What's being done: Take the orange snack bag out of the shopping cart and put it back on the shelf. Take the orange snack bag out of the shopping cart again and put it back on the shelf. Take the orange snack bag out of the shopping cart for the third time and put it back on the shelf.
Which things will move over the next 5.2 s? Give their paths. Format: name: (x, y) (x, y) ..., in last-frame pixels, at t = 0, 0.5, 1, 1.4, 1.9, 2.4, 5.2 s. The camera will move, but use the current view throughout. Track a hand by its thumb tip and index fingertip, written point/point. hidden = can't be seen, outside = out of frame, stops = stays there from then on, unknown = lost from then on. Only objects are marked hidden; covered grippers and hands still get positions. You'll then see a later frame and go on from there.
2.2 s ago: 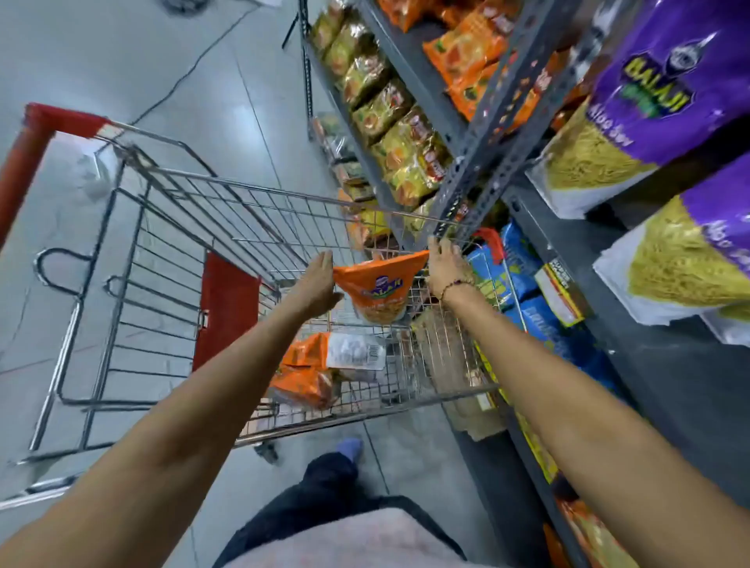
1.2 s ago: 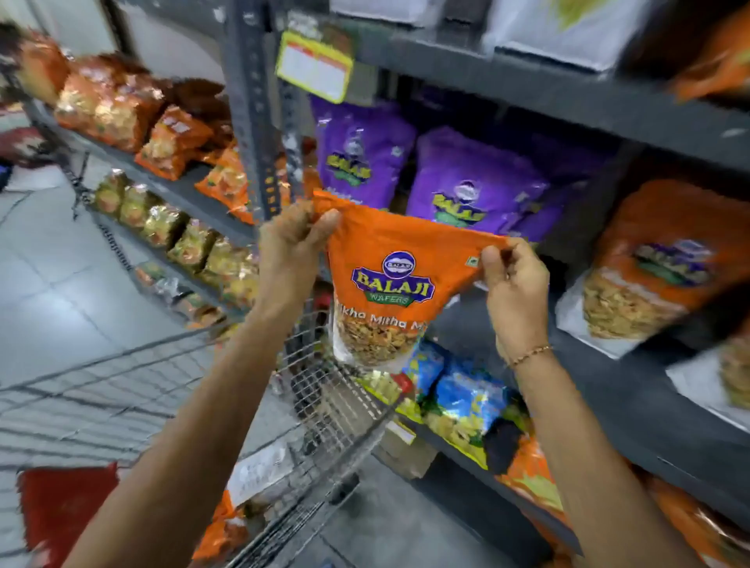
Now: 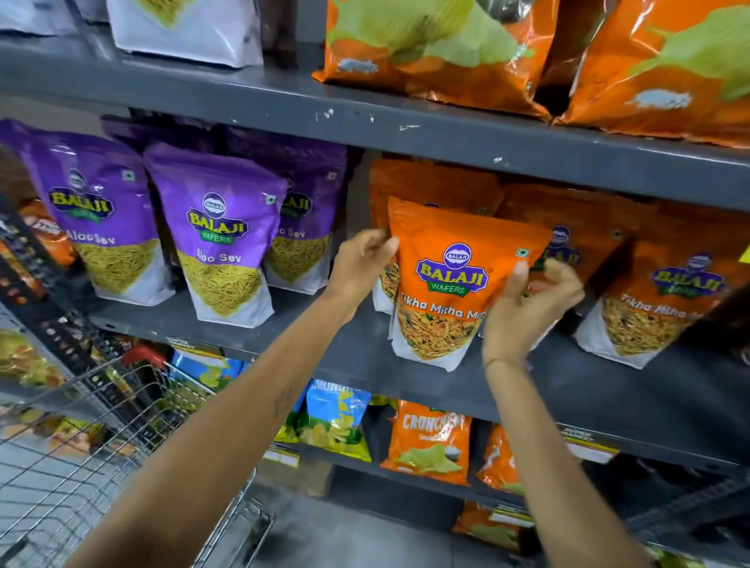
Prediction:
orange Balaji snack bag: (448, 283) (460, 272) stops
orange Balaji snack bag: outside outside outside outside (29, 470) (356, 359) hidden
left hand: (396, 240)/(398, 238) outside outside outside outside (283, 274)/(274, 260) outside
right hand: (523, 265)/(539, 267) (128, 429)/(131, 429) outside outside (38, 422)/(51, 419) (440, 303)/(429, 320) outside

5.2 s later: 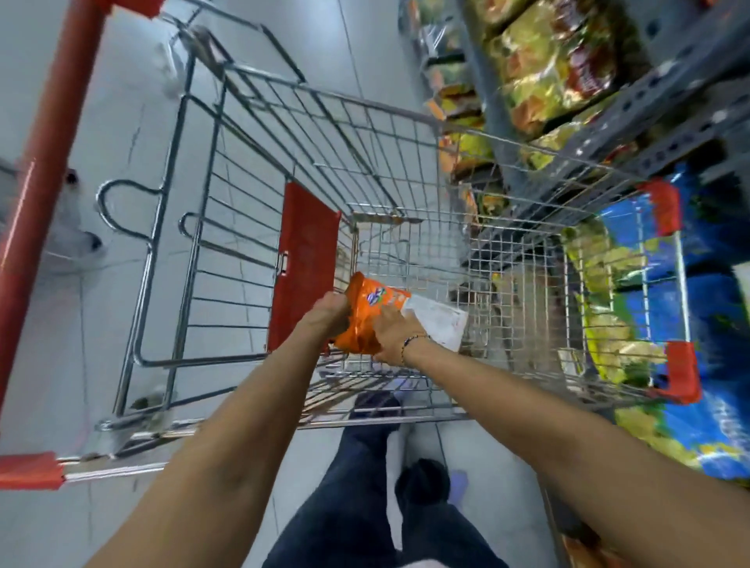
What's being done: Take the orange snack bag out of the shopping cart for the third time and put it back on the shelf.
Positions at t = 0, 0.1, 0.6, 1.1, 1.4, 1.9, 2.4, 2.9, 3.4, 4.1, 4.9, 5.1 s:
orange Balaji snack bag: (398, 319) (399, 318) (410, 298) (410, 258) (405, 263) (454, 263) (623, 245) outside hidden hidden hidden hidden
left hand: (355, 298)/(351, 308) (351, 306)/(349, 311) (347, 245)/(346, 250) (373, 268)/(378, 275) (371, 260)/(371, 267) (410, 240)/(410, 238) (612, 157)/(571, 161) unknown
right hand: (377, 353)/(376, 316) (379, 357)/(374, 310) (417, 309)/(407, 275) (398, 240)/(408, 238) (387, 224)/(399, 223) (474, 230)/(476, 232) (707, 267)/(713, 276) outside unknown

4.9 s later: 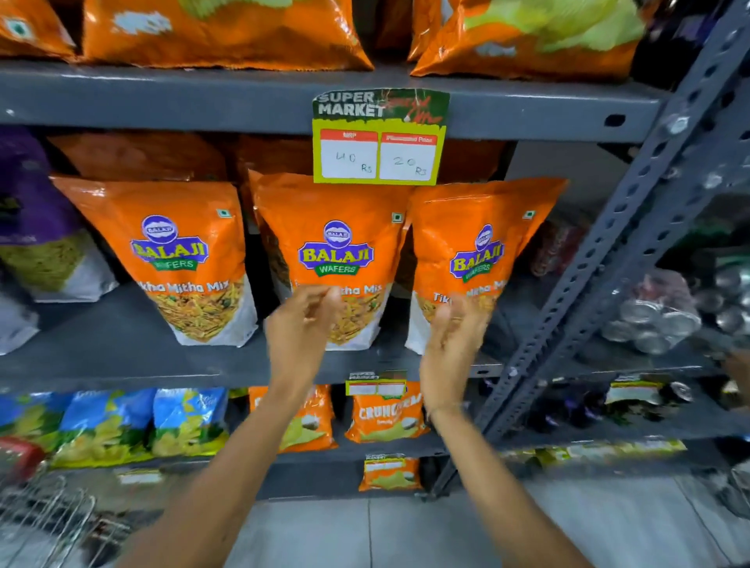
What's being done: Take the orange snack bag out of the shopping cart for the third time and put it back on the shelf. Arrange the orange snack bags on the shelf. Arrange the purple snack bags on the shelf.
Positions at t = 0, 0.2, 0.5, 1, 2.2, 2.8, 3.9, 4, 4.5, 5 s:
orange Balaji snack bag: (173, 258) (173, 258) (184, 256) (158, 263) (129, 259) stops
orange Balaji snack bag: (335, 258) (335, 258) (335, 258) (335, 258) (307, 259) (292, 260) stops
orange Balaji snack bag: (475, 263) (475, 263) (475, 263) (475, 263) (475, 263) (474, 266) (438, 255) (438, 255) hidden hidden
purple Balaji Aloo Sev bag: (12, 314) (12, 314) (12, 314) (12, 314) (12, 314) (12, 314) (12, 314) (12, 314) outside outside
left hand: (340, 290)/(341, 291) (192, 321)/(166, 318) (196, 328)/(167, 291) (161, 332)/(149, 309) (283, 327)/(265, 320) (426, 347)/(399, 313) (343, 352)/(337, 336) (262, 358)/(263, 358) outside outside
right hand: (442, 306)/(448, 292) (310, 340)/(312, 328) (213, 333)/(252, 279) (185, 337)/(216, 296) (315, 328)/(343, 298) (472, 329)/(491, 316) (389, 348)/(382, 341) (306, 352)/(301, 350) outside/(1, 306) (32, 340)/(53, 311)

